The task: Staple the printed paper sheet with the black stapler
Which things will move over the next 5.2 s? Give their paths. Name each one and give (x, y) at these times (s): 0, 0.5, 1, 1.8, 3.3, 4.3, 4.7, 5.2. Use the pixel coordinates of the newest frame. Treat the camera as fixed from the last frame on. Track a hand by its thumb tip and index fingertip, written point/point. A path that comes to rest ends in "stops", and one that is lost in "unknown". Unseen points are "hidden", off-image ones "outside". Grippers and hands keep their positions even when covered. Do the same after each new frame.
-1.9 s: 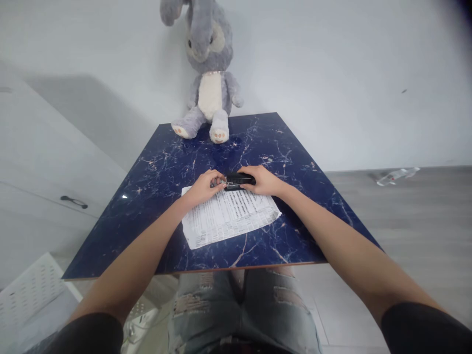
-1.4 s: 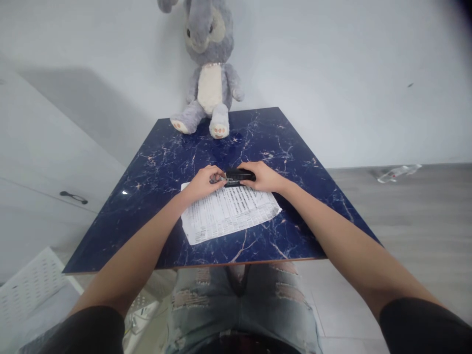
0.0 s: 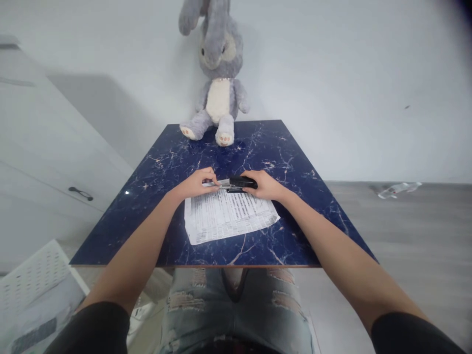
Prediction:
black stapler: (240, 184) (237, 186) (246, 191) (274, 178) (268, 183) (269, 186) (273, 176) (207, 177)
printed paper sheet: (229, 213) (229, 213) (229, 213) (223, 207) (226, 212) (256, 205) (262, 193) (197, 198)
left hand: (219, 188)/(219, 187) (226, 188)/(227, 184) (224, 185)/(224, 182) (219, 177)/(219, 182) (223, 181)/(224, 185) (195, 163)/(201, 164) (193, 164)/(198, 164) unknown
right hand: (245, 189)/(239, 182) (238, 192)/(235, 185) (247, 196)/(250, 192) (274, 185)/(273, 182) (262, 191)/(263, 183) (269, 190)/(272, 189) (273, 163)/(267, 162) (198, 167)/(199, 168)

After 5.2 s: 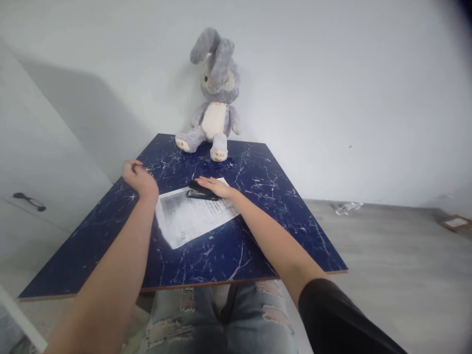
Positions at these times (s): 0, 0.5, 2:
black stapler: (203, 191) (206, 200) (239, 208)
printed paper sheet: (195, 211) (200, 222) (236, 226)
right hand: (197, 180)/(195, 181) (204, 192)/(198, 190) (245, 216)/(236, 205)

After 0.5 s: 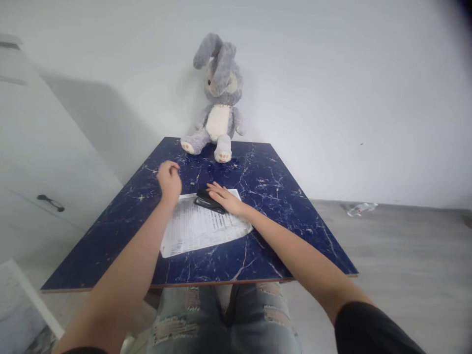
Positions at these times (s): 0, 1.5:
black stapler: (210, 201) (242, 208)
printed paper sheet: (204, 222) (239, 226)
left hand: (172, 170)/(179, 169) (220, 177)/(228, 191)
right hand: (207, 193)/(202, 191) (248, 216)/(240, 205)

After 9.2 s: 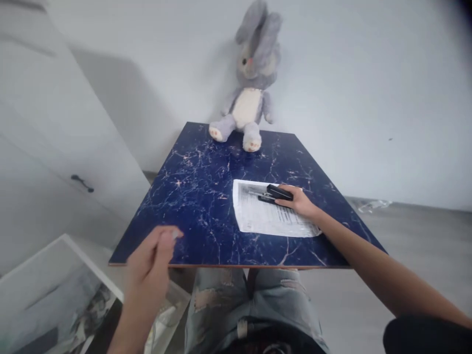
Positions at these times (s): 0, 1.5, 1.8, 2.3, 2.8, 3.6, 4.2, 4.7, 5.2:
black stapler: (277, 196) (286, 190) (285, 190) (284, 191) (283, 190) (283, 190) (286, 191) (286, 190) (313, 173)
small strip of staples: (176, 234) (263, 181) hidden hidden hidden hidden hidden hidden hidden
left hand: (170, 235)/(178, 238) (263, 176)/(264, 175) (263, 177)/(268, 177) (267, 189)/(268, 189) (268, 191)/(268, 190) (268, 191)/(267, 191) (262, 192)/(262, 190) (267, 186)/(268, 183) (260, 187)/(261, 183)
right hand: (274, 200)/(274, 195) (287, 195)/(284, 191) (286, 195)/(283, 191) (286, 196)/(284, 190) (286, 196)/(283, 190) (286, 196)/(285, 191) (288, 196)/(284, 190) (290, 194)/(288, 189) (310, 175)/(312, 169)

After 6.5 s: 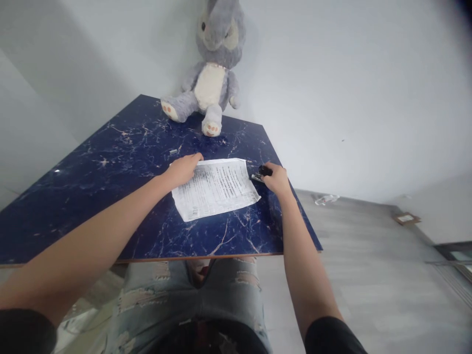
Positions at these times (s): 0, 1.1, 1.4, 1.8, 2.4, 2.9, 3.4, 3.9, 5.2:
black stapler: (263, 174) (256, 179) (255, 180) (255, 178) (255, 176) (254, 176) (254, 176) (259, 179) (213, 181)
printed paper sheet: (215, 188) (208, 183) (208, 184) (208, 184) (207, 185) (206, 185) (206, 185) (205, 185) (216, 202)
left hand: (193, 167)/(203, 163) (192, 158)/(195, 163) (193, 159)/(195, 164) (193, 159)/(195, 164) (193, 160)/(196, 164) (194, 160)/(196, 165) (194, 161)/(196, 165) (194, 160)/(196, 165) (194, 156)/(200, 160)
right hand: (265, 178)/(259, 171) (253, 178)/(248, 177) (260, 161)/(253, 169) (251, 169)/(247, 176) (250, 169)/(246, 176) (251, 170)/(244, 173) (250, 171)/(244, 168) (245, 174)/(244, 175) (204, 187)/(216, 186)

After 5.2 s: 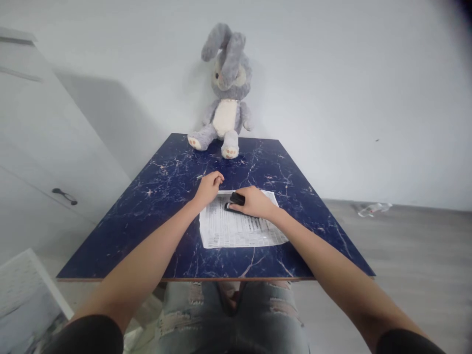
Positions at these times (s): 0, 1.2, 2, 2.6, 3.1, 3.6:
black stapler: (237, 202) (243, 206) (238, 184) (239, 184) (243, 204) (240, 203)
left hand: (218, 180)/(224, 182) (225, 178)/(234, 190) (224, 174)/(230, 180) (226, 182)/(229, 180) (229, 177)/(225, 172) (239, 192)/(231, 186)
right hand: (230, 208)/(241, 206) (259, 211)/(245, 206) (251, 188)/(236, 185) (250, 189)/(236, 184) (244, 210)/(238, 201) (240, 200)/(234, 193)

